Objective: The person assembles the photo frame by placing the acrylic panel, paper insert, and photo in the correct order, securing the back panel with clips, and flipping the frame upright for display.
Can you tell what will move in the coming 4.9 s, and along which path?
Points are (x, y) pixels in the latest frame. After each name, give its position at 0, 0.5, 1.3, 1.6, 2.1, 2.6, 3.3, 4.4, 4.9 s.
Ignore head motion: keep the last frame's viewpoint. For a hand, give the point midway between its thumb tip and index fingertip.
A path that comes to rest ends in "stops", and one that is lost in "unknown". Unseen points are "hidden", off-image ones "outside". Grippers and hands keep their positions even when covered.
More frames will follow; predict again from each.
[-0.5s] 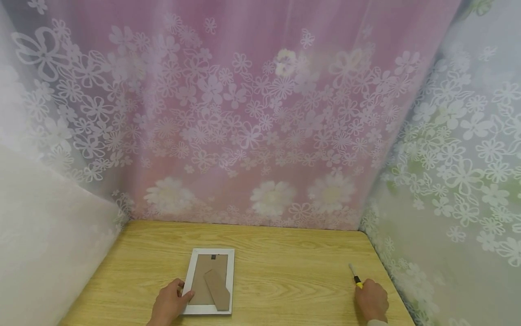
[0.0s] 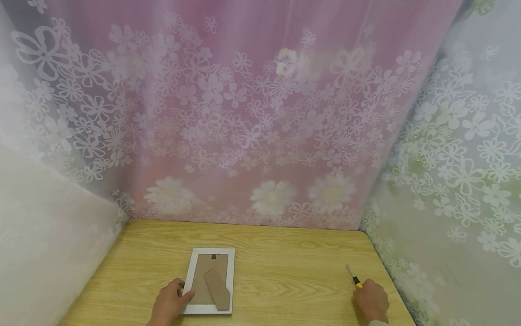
small yellow and black screwdriver: (357, 281) (352, 279) (337, 273) (327, 274) (313, 273) (302, 273) (285, 271) (264, 268) (255, 268)
right hand: (366, 292) (362, 286) (346, 278) (336, 278) (323, 275) (311, 274) (293, 273) (275, 274) (265, 270)

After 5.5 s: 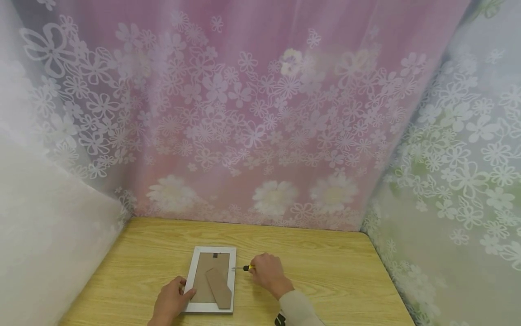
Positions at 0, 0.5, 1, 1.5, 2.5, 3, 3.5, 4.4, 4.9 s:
small yellow and black screwdriver: (247, 268) (243, 270) (242, 270) (242, 270) (239, 269) (239, 268) (237, 268) stops

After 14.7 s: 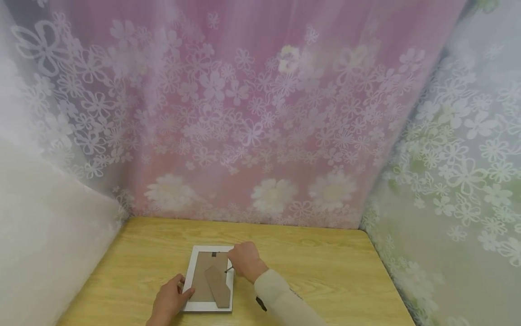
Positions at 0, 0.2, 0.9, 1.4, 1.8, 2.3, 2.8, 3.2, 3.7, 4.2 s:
small yellow and black screwdriver: (230, 268) (232, 266) (231, 267) (229, 268) (227, 269) (228, 269) (234, 263) (232, 251) (228, 244) (226, 244)
right hand: (245, 262) (246, 263) (245, 263) (243, 262) (241, 263) (241, 263) (246, 260) (245, 247) (240, 242) (237, 243)

